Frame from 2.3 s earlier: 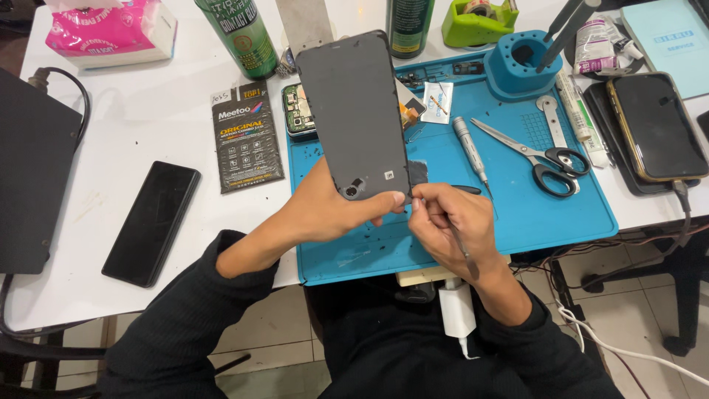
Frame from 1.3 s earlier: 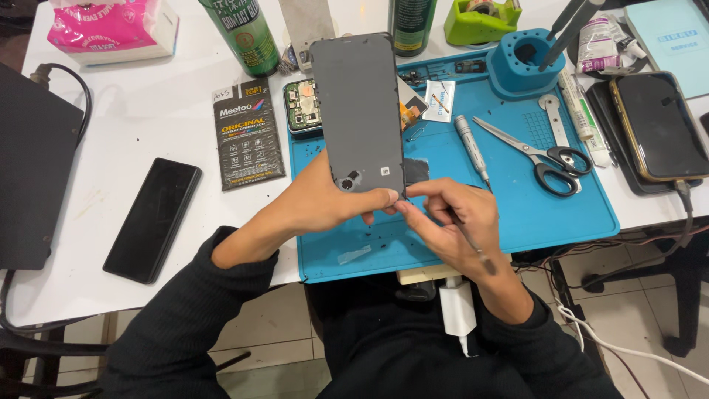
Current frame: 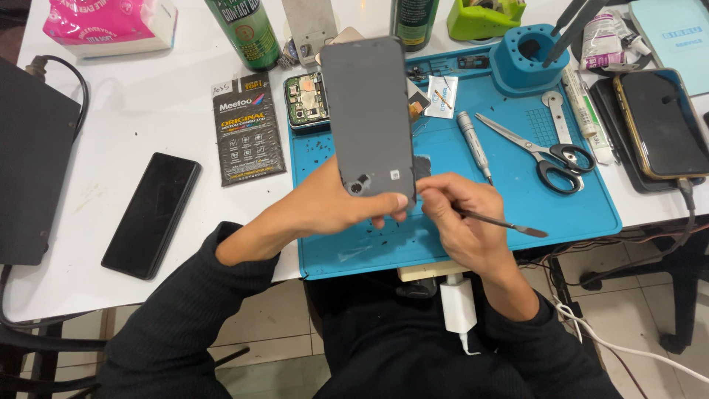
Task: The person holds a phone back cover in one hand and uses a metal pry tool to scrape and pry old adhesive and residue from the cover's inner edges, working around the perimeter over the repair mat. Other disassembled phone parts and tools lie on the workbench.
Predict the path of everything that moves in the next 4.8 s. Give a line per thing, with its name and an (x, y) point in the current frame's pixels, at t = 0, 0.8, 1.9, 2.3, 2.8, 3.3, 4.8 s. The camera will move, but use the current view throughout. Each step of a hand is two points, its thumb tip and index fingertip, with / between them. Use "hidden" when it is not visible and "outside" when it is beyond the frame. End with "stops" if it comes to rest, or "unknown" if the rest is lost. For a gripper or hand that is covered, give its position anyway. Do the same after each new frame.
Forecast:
dark gray phone back cover: (369, 117) (364, 120) (354, 120) (361, 131) (358, 114) (353, 109) (363, 127)
metal pry tool: (485, 218) (462, 225) (491, 228) (436, 228) (494, 194) (495, 206) (487, 216)
left hand: (401, 200)/(404, 191) (409, 206)/(409, 196) (416, 194)/(419, 187) (418, 204)/(415, 185) (409, 196)/(408, 185) (407, 188)/(405, 182) (417, 210)/(416, 203)
right hand: (422, 193)/(416, 190) (422, 183)/(423, 191) (427, 187)/(431, 175) (428, 175)/(431, 178) (438, 169)/(439, 187) (425, 187)/(421, 185) (427, 189)/(424, 209)

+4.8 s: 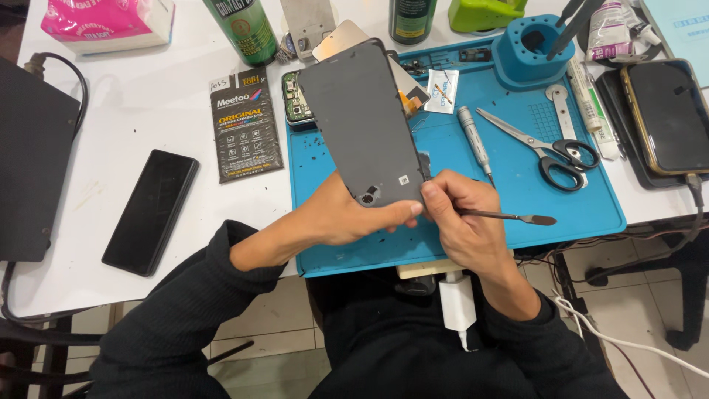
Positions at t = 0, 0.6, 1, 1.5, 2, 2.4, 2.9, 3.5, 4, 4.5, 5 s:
dark gray phone back cover: (361, 123) (358, 114) (382, 141) (358, 122) (358, 123) (295, 75) (321, 95) (322, 103) (322, 104) (330, 104) (337, 104)
metal pry tool: (490, 215) (497, 208) (494, 215) (488, 212) (483, 208) (519, 217) (475, 222) (479, 217) (480, 216) (486, 220) (489, 220)
left hand: (417, 209)/(416, 201) (411, 195)/(411, 191) (424, 226)/(428, 206) (415, 204)/(416, 196) (414, 206)/(412, 197) (375, 136)/(386, 120) (393, 159)/(403, 161) (397, 169)/(404, 168) (399, 170)/(413, 164) (404, 174)/(410, 173) (406, 180)/(402, 178)
right hand: (427, 186)/(425, 207) (425, 187)/(425, 191) (429, 194)/(441, 216) (425, 182)/(424, 194) (425, 180)/(426, 197) (530, 191)/(459, 191) (429, 189)/(428, 165) (437, 186)/(426, 179) (438, 184)/(428, 180) (453, 183)/(435, 177) (437, 182)/(428, 171)

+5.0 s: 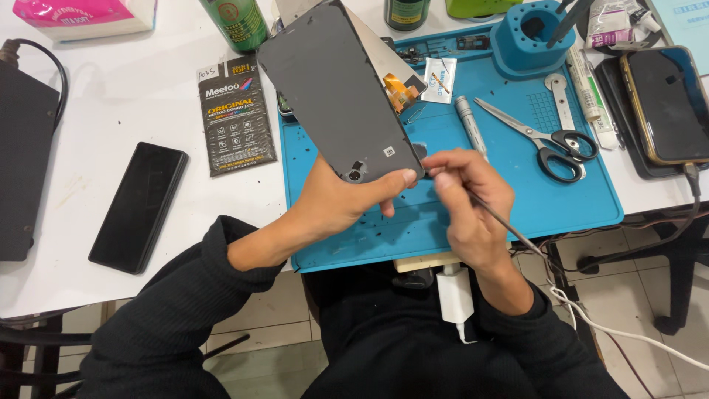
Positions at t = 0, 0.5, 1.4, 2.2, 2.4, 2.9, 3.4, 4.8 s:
dark gray phone back cover: (338, 94) (349, 105) (346, 102) (355, 107) (358, 114) (357, 104) (356, 111) (363, 239)
metal pry tool: (495, 215) (509, 212) (502, 205) (502, 205) (505, 209) (508, 205) (525, 223) (509, 203)
left hand: (410, 175)/(406, 171) (416, 191)/(413, 183) (412, 186)/(412, 177) (417, 193)/(416, 180) (419, 201)/(418, 187) (412, 189)/(411, 178) (417, 202)/(410, 194) (398, 202)/(394, 200)
right hand: (441, 176)/(431, 165) (431, 183)/(434, 176) (429, 184)/(424, 166) (430, 189)/(429, 192) (431, 191)/(438, 200) (428, 184)/(425, 174) (427, 188)/(430, 194) (420, 188)/(416, 190)

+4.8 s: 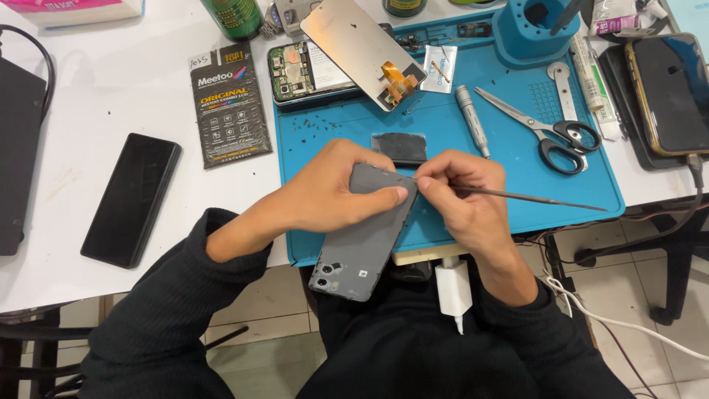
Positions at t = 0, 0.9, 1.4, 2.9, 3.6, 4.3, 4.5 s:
dark gray phone back cover: (364, 233) (369, 228) (372, 224) (368, 225) (324, 224) (317, 230) (317, 231)
metal pry tool: (514, 196) (527, 180) (529, 178) (514, 173) (474, 198) stops
left hand: (401, 195)/(396, 193) (401, 193)/(407, 191) (403, 187)/(407, 182) (400, 189)/(401, 182) (373, 200)/(374, 185) (366, 213)/(369, 203) (369, 214)/(372, 206)
right hand: (423, 180)/(419, 182) (423, 181)/(420, 182) (429, 180)/(419, 178) (423, 178)/(415, 177) (406, 185)/(403, 188) (403, 208)/(402, 206) (401, 212)/(400, 210)

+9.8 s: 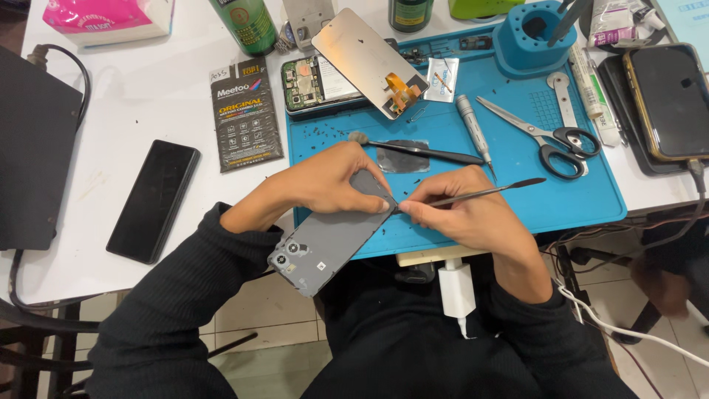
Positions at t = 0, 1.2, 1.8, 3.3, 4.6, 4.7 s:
dark gray phone back cover: (333, 232) (332, 232) (333, 232) (352, 189) (351, 171) (352, 172)
metal pry tool: (471, 195) (470, 196) (472, 193) (504, 221) (505, 160) (505, 159)
left hand: (380, 209)/(384, 201) (381, 210)/(385, 202) (382, 209)/(385, 201) (377, 144)/(375, 139) (369, 134)/(368, 122) (369, 134)/(368, 121)
right hand: (406, 210)/(408, 212) (403, 215)/(405, 215) (404, 210)/(407, 216) (455, 167)/(435, 152) (394, 151)/(389, 141) (395, 150)/(390, 140)

